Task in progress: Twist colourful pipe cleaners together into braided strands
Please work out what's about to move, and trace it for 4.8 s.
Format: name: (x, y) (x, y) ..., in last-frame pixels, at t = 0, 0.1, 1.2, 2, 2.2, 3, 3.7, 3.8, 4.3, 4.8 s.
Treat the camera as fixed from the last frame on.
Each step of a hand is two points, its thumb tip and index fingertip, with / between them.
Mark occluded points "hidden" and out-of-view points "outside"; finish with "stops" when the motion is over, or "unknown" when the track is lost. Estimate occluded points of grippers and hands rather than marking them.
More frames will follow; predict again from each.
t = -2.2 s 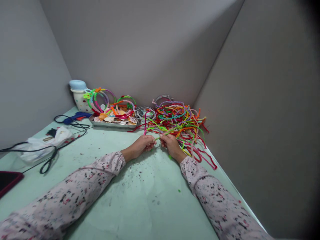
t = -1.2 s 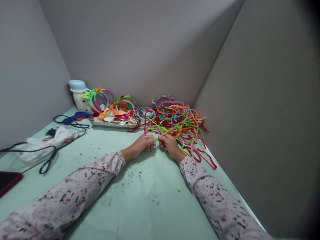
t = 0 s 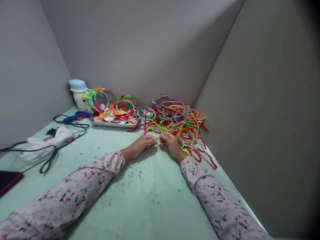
left hand: (156, 142)/(156, 144) (157, 142)/(156, 144) (156, 142)/(154, 143) (155, 142)/(154, 143) (157, 144)/(156, 146) (157, 142)/(155, 145) (155, 142)/(155, 144) (154, 142)/(155, 144) (154, 142)/(154, 145) (155, 136)/(156, 143)

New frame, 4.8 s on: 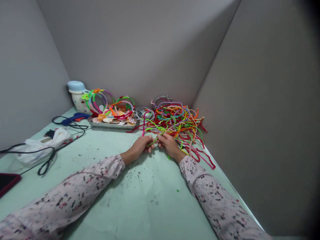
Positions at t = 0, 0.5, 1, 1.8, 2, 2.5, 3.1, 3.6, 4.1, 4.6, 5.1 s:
left hand: (154, 137)/(155, 144) (158, 143)/(156, 146) (157, 143)/(156, 146) (160, 144)/(158, 147) (159, 145)/(157, 148) (158, 141)/(159, 145) (159, 145)/(160, 146) (155, 142)/(155, 144) (156, 140)/(159, 143) (157, 145)/(157, 147) (157, 142)/(157, 145)
right hand: (158, 135)/(158, 139) (158, 136)/(159, 140) (159, 135)/(160, 139) (162, 133)/(163, 138) stops

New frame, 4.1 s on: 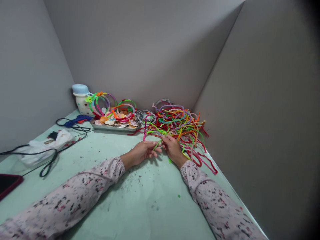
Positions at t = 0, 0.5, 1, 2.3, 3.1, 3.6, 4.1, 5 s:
right hand: (162, 136)/(163, 140) (161, 136)/(164, 142) (163, 136)/(164, 140) (160, 138)/(159, 141) (161, 138)/(160, 140) (161, 139)/(163, 143) (159, 140)/(161, 144) (158, 141)/(160, 145)

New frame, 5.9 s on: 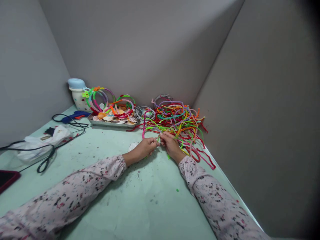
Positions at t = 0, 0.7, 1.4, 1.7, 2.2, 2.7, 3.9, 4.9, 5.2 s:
right hand: (160, 134)/(162, 139) (160, 133)/(161, 138) (160, 133)/(162, 138) (161, 134)/(163, 137) (160, 133)/(161, 137) (158, 136)/(157, 136) (161, 133)/(163, 138) (163, 132)/(165, 136) (165, 129)/(166, 135)

